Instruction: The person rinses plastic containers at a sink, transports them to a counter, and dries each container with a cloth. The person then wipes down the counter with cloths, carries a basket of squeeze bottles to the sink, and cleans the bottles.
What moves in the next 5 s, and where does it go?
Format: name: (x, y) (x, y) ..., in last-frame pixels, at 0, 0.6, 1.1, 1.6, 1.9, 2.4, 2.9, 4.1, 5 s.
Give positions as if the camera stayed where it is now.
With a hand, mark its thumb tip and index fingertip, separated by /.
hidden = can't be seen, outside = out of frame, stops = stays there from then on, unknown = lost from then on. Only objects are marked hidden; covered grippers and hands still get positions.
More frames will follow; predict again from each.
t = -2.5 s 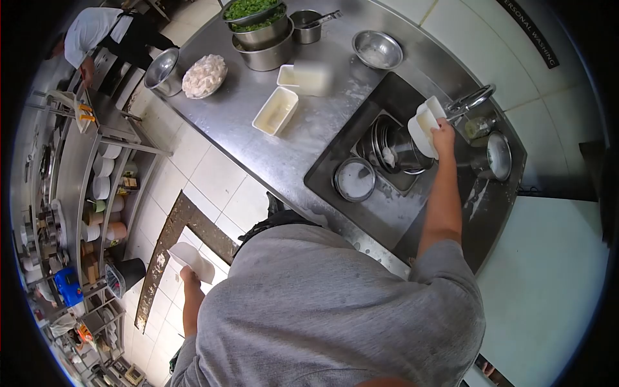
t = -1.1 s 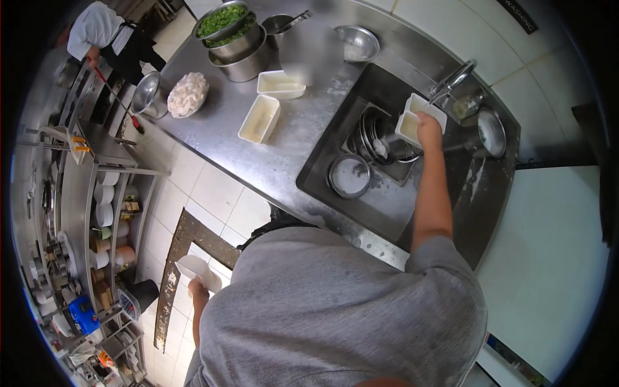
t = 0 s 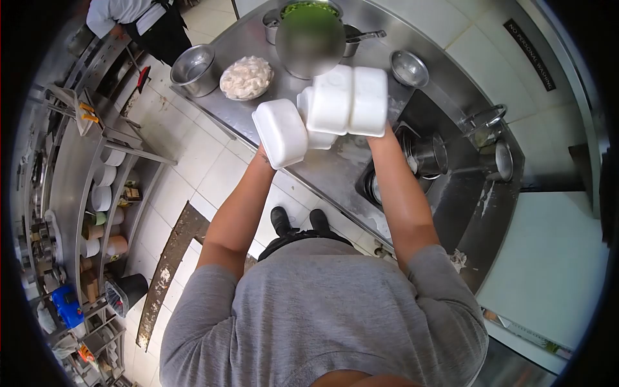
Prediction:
white plastic container: (280, 133) (235, 132) (252, 141) (250, 133) (253, 126) (239, 148) (277, 161) (321, 162) (325, 165)
white plastic container: (313, 126) (270, 117) (272, 127) (271, 133) (270, 137) (269, 144) (310, 159) hidden hidden
white plastic container: (331, 100) (254, 88) (221, 108) (221, 108) (196, 99) (450, 118) (464, 128) (386, 124) (398, 69)
white plastic container: (368, 101) (312, 119) (292, 82) (284, 103) (276, 108) (267, 116) (306, 126) (339, 125) (350, 139)
left hand: (273, 117)/(285, 111) (230, 115)/(241, 107) (244, 121)/(257, 118) (247, 114)/(257, 107) (246, 113)/(256, 107) (240, 125)/(252, 121) (287, 143)/(298, 140) (312, 142)/(325, 134) (314, 142)/(329, 137)
right hand: (368, 82)/(358, 74) (316, 107)/(313, 100) (310, 97)/(313, 73) (222, 113)/(209, 98) (200, 117)/(188, 105) (464, 135)/(454, 123) (474, 142)/(469, 135) (389, 141)/(384, 130) (378, 143)/(379, 124)

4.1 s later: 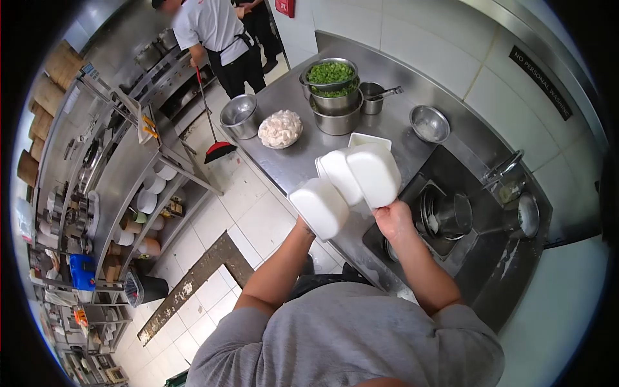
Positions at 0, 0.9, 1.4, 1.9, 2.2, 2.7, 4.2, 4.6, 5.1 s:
white plastic container: (319, 207) (331, 212) (308, 232) (300, 236) (309, 232) (290, 233) hidden hidden hidden
white plastic container: (374, 175) (393, 113) stops
white plastic container: (339, 176) (357, 191) (331, 208) (318, 211) (325, 206) (311, 201) hidden hidden hidden
white plastic container: (342, 173) (342, 173) (342, 173) (355, 189) (355, 194) (475, 182) (493, 220) (494, 220) (480, 195)
left hand: (313, 188)/(326, 183) (323, 190)/(338, 188) (303, 216)/(311, 212) (294, 216)/(305, 209) (300, 211)/(314, 205) (283, 211)/(297, 205) unknown
right hand: (384, 192)/(381, 182) (384, 196)/(387, 178) (356, 181)/(350, 171) (365, 186)/(375, 169) (367, 193)/(370, 188) (480, 191)/(482, 185) (490, 230)/(488, 222) (489, 227)/(484, 226) (480, 205)/(480, 205)

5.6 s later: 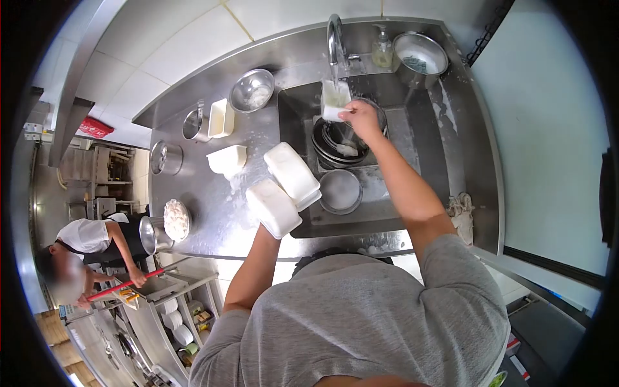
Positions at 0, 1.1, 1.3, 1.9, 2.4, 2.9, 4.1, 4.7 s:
white plastic container: (274, 208) (273, 220) (275, 217) (255, 231) hidden hidden (238, 235) (233, 222)
white plastic container: (292, 174) (284, 182) (274, 179) (255, 194) hidden hidden (246, 199) (237, 190)
white plastic container: (336, 100) (315, 138) (293, 161) (368, 114) (368, 114) (394, 132) (324, 145) (185, 203)
left hand: (270, 190)/(279, 183) (261, 201)/(275, 188) (260, 195)/(272, 182) (239, 218)/(250, 203) unknown
right hand: (341, 111)/(344, 111) (347, 152)/(330, 151) (323, 175)/(313, 181) (334, 125)/(339, 113) (360, 102)/(357, 97) (399, 149)/(401, 144) (366, 139)/(357, 133) (268, 173)/(261, 169)

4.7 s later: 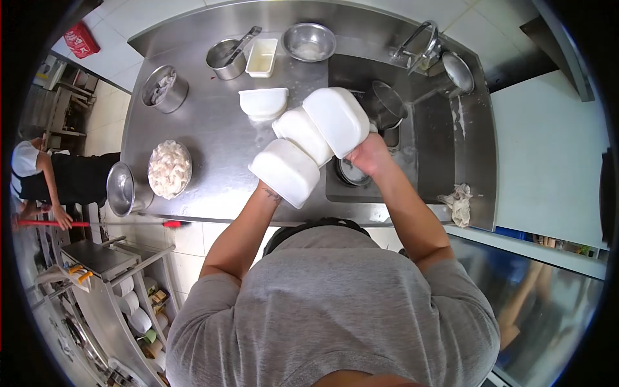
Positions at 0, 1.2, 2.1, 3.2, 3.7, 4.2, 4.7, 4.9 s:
white plastic container: (285, 172) (224, 205) (328, 194) (326, 199) (312, 194) (277, 175) (228, 212) (233, 211)
white plastic container: (337, 120) (227, 157) (379, 140) (373, 143) (356, 138) (302, 124) (239, 163) (246, 162)
white plastic container: (263, 103) (357, 82) (395, 80) (401, 67) (401, 89) (337, 120) (328, 144) (330, 155)
left hand: (282, 143)/(296, 137) (204, 189)/(219, 174) (315, 175)/(330, 160) (314, 173)/(326, 161) (299, 171)/(313, 158) (265, 154)/(280, 144) (212, 195)/(228, 185) (216, 195)/(231, 186)
right hand: (355, 125)/(343, 118) (358, 96)/(362, 94) (397, 87)/(396, 83) (424, 68)/(417, 65) (411, 90)/(408, 89) (358, 118)/(363, 111) (322, 146)/(335, 133) (324, 153)/(336, 137)

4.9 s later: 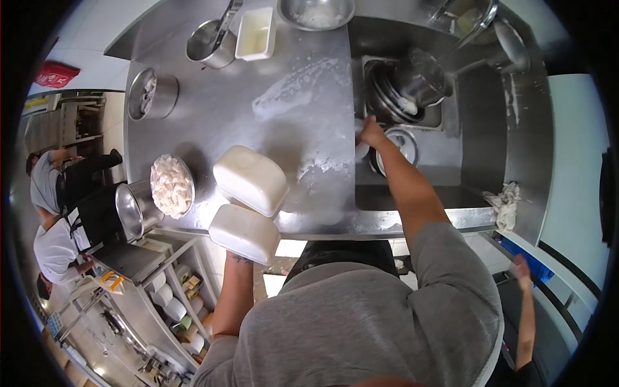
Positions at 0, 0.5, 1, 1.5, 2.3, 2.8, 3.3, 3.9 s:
white plastic container: (245, 234) (262, 221) (287, 196) (240, 221) (289, 265) (336, 296) (351, 293) (354, 290)
white plastic container: (255, 34) (255, 34) (255, 34) (255, 34) (453, 44) (440, 50) (407, 38) (442, 39)
white plastic container: (251, 180) (277, 161) (309, 141) hidden hidden hidden hidden hidden
white plastic container: (361, 141) (455, 40) (368, 126) (248, 153) (272, 189) (298, 227) (309, 226) (329, 226)
left hand: (223, 219)/(239, 204) (243, 192)/(264, 175) (274, 167)/(293, 153) (219, 198)/(235, 178) (261, 252)/(273, 224) (311, 291)/(318, 264) (328, 285)/(335, 258) (329, 280)/(333, 258)
right hand: (354, 141)/(367, 118) (464, 51)/(461, 24) (361, 122)/(371, 78) (258, 79)/(254, 58) (483, 68)/(466, 56) (461, 84)/(460, 78) (450, 25)/(442, 26) (461, 33)/(453, 35)

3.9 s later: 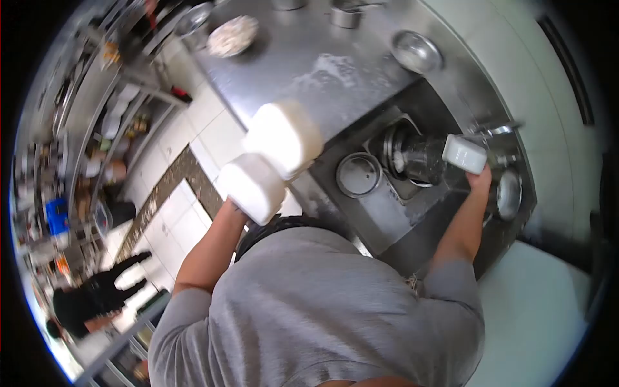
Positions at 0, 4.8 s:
right hand: (480, 155)/(474, 153) (98, 317)/(99, 315)

